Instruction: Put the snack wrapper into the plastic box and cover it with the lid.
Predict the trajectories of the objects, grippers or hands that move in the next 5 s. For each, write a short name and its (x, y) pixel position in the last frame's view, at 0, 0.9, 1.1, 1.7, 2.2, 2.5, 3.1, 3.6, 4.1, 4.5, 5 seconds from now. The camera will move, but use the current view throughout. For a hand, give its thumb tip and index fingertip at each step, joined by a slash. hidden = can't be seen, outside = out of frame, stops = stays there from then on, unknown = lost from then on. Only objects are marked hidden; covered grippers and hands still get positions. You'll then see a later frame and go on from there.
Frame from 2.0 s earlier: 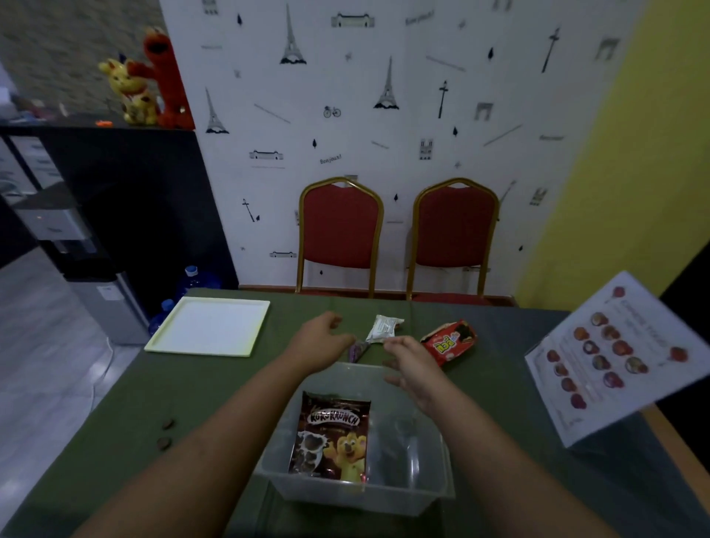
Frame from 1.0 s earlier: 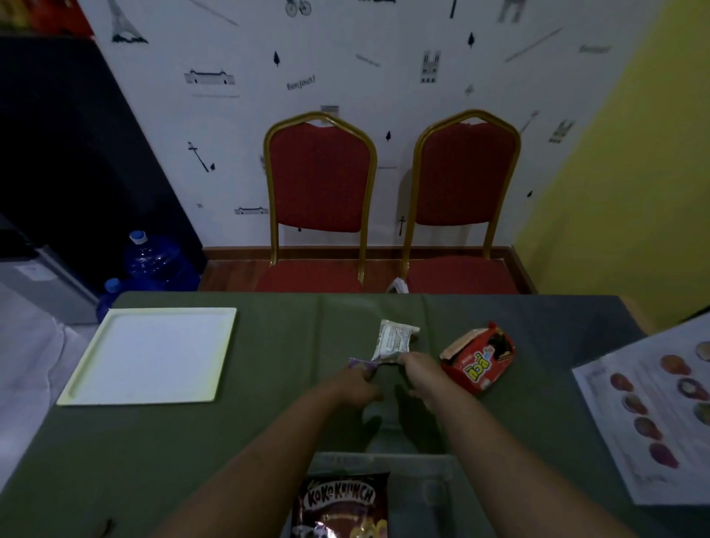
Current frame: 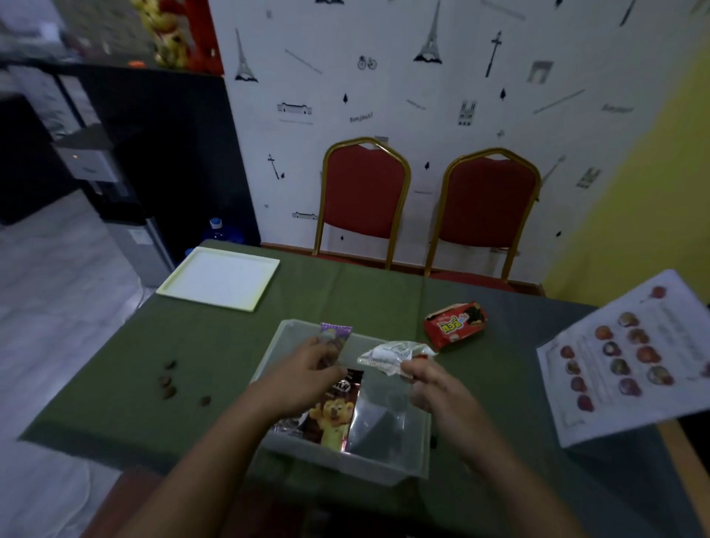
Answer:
small purple snack wrapper: (334, 335) (348, 390) (351, 400) stops
white snack wrapper: (395, 356) (384, 440) (384, 440) (384, 440) (384, 440) (384, 440) (384, 440) (384, 440) (384, 440) (384, 440) hidden
red snack packet: (456, 324) (456, 324) (456, 324) (455, 325) (455, 327) (453, 328) (455, 322) (458, 311) (439, 318) (395, 377) (366, 410)
small beige snack wrapper: (448, 310) (448, 310) (448, 310) (448, 310) (451, 308) (449, 307) (446, 301) (431, 278) (366, 292) (341, 364) (326, 375)
left hand: (343, 368)/(348, 364) (364, 409)/(363, 408) (389, 345)/(392, 331) (446, 303)/(440, 296) (446, 316)/(441, 321) (444, 319)/(438, 323) (442, 317)/(441, 316) (422, 282)/(427, 288) (363, 312)/(371, 307) (339, 395)/(349, 387) (326, 406)/(325, 416)
right hand: (413, 386)/(393, 367) (388, 390)/(382, 371) (437, 330)/(437, 320) (466, 320)/(462, 317) (455, 325)/(452, 324) (453, 325)/(449, 326) (451, 319)/(449, 320) (461, 311)/(460, 316) (461, 337)/(441, 331) (420, 394)/(402, 394) (366, 420)/(365, 419)

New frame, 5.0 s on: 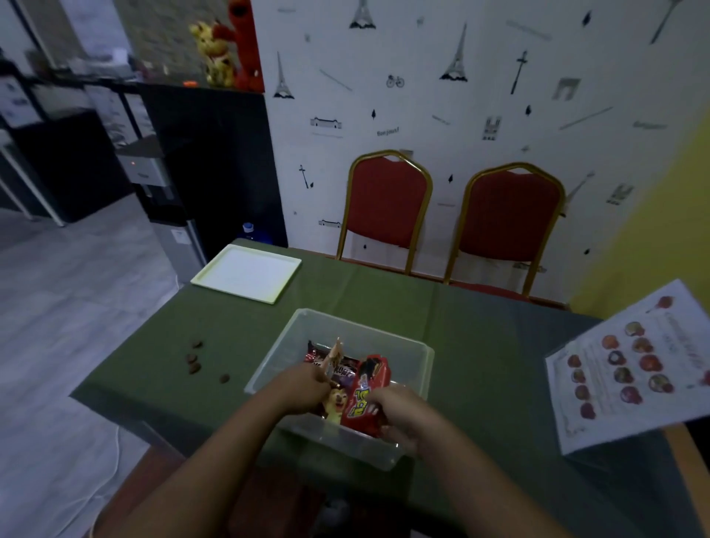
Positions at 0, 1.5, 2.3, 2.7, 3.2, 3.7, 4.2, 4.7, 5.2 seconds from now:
red snack packet: (366, 394) hidden hidden hidden hidden (351, 390) hidden hidden hidden
small beige snack wrapper: (332, 359) hidden hidden hidden hidden (301, 367) hidden hidden hidden
white lid with yellow rim: (247, 273) (255, 275) (271, 297) (267, 295) (290, 278) (355, 321) (362, 374) stops
clear plastic box: (344, 385) (344, 385) (344, 385) (344, 385) (344, 385) (344, 385) (344, 385) (344, 385) (335, 426)
left hand: (328, 384)/(328, 395) (189, 245)/(188, 240) (219, 261)/(212, 261) (213, 260)/(210, 261) (224, 251)/(224, 247) (274, 303)/(276, 294) (281, 363)/(282, 348) (282, 370)/(284, 349) (275, 352)/(282, 342)
right hand: (363, 400)/(364, 400) (261, 266)/(265, 264) (268, 277)/(278, 277) (266, 272)/(270, 272) (293, 258)/(289, 256) (372, 332)/(363, 329) (391, 404)/(382, 403) (392, 420)/(392, 411) (410, 404)/(421, 376)

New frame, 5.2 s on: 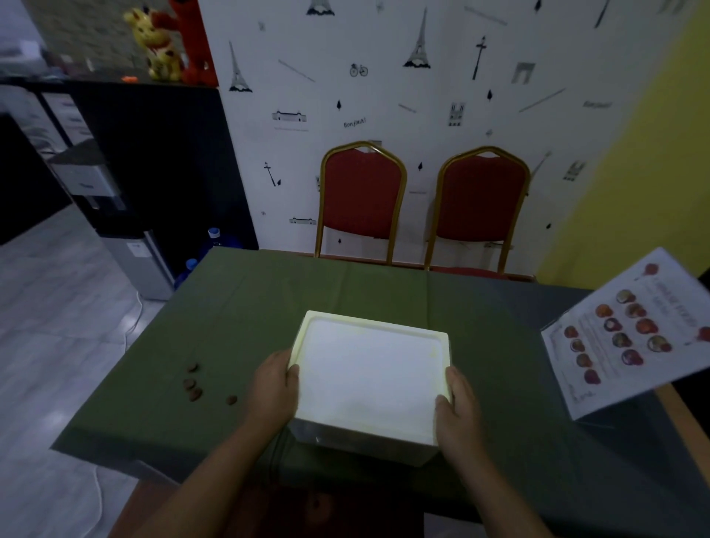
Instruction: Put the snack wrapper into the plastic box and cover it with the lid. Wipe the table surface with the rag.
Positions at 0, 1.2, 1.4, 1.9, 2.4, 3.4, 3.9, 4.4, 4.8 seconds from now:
white lid with yellow rim: (371, 376) (289, 268) (254, 244) (243, 243) (244, 248) hidden hidden hidden hidden
clear plastic box: (366, 433) (285, 321) (251, 292) (240, 283) (240, 288) hidden hidden hidden hidden
left hand: (294, 366)/(298, 355) (199, 251)/(205, 250) (172, 226)/(176, 221) (181, 230)/(184, 226) (185, 237)/(184, 230) (660, 492)/(686, 453) outside outside outside
right hand: (442, 400)/(447, 369) (339, 281)/(355, 269) (295, 252)/(313, 244) (275, 247)/(288, 241) (277, 248)/(298, 246) outside outside outside outside

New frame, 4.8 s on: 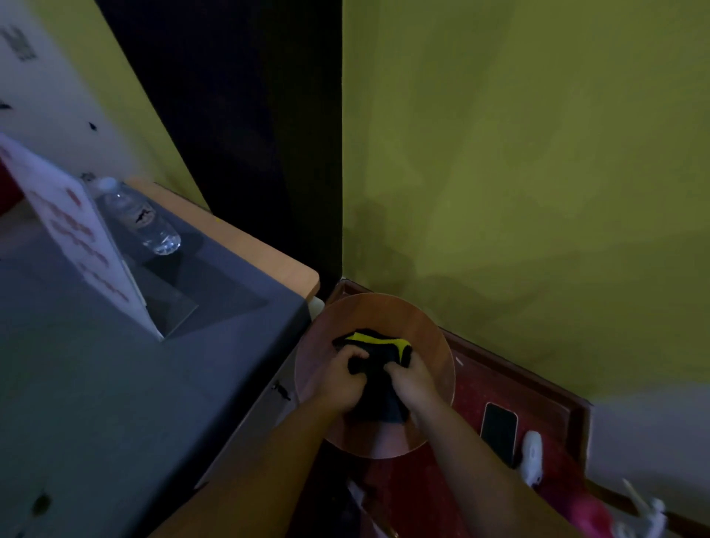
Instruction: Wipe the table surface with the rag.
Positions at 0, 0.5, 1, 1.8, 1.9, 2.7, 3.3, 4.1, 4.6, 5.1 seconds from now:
dark green and yellow rag: (375, 373) (197, 398) outside outside outside outside outside stops
left hand: (356, 378)/(366, 360) (163, 407)/(179, 364) outside unknown
right hand: (386, 364)/(383, 354) (218, 367)/(220, 341) outside outside outside outside unknown

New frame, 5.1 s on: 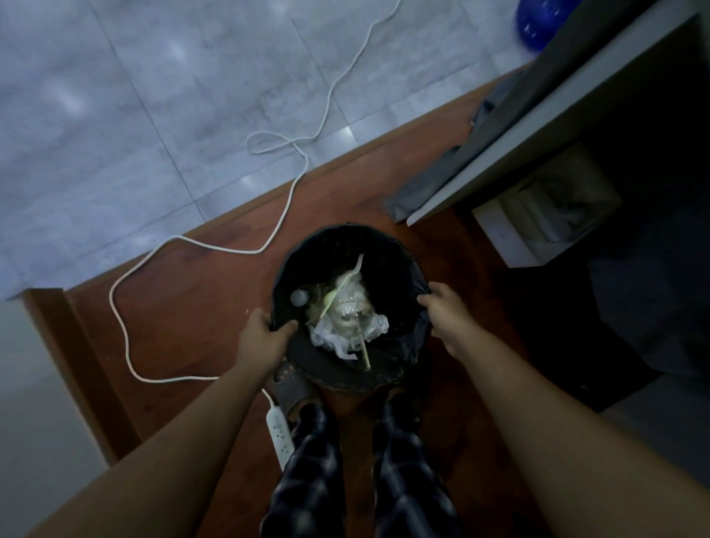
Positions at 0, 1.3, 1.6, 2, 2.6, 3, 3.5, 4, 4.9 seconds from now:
black trash bin: (351, 307) outside outside outside outside outside outside outside outside
left hand: (296, 321)/(273, 330) outside outside outside outside outside outside outside/(645, 456) outside/(638, 442)
right hand: (422, 295)/(426, 284) outside outside outside outside outside outside unknown

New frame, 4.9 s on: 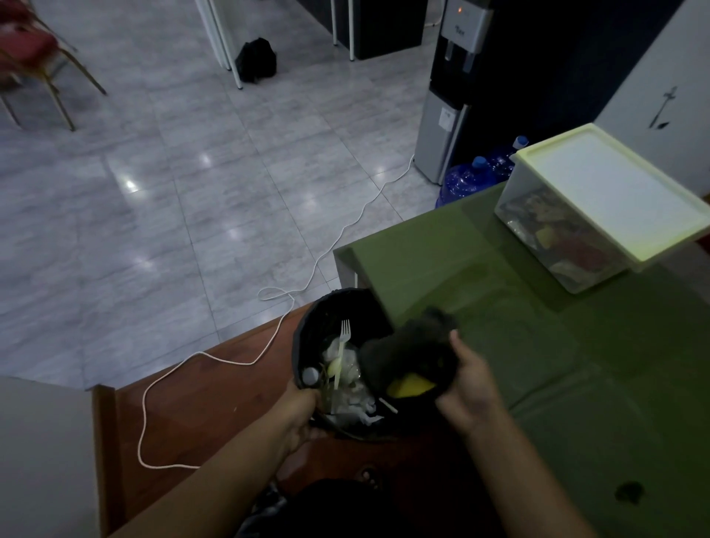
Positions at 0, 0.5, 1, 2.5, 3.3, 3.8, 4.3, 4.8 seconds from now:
dark green and yellow rag: (408, 358) (501, 311) (458, 350) (469, 367) stops
black trash bin: (355, 365) (356, 367) (360, 367) (282, 361) (304, 375) (310, 375) (307, 380) (307, 380)
left hand: (323, 409)/(322, 379) (317, 415)/(317, 385) (324, 415)/(324, 385) (240, 411)/(246, 389) (274, 410)/(274, 397) (282, 409)/(279, 398) (278, 393)/(269, 382) (304, 333)/(307, 300)
right hand: (448, 322)/(425, 320) (482, 306)/(492, 300) (411, 369)/(417, 358) (337, 378)/(337, 365) (343, 392)/(342, 387) (347, 392)/(350, 388) (337, 373)/(345, 370) (319, 325)/(325, 313)

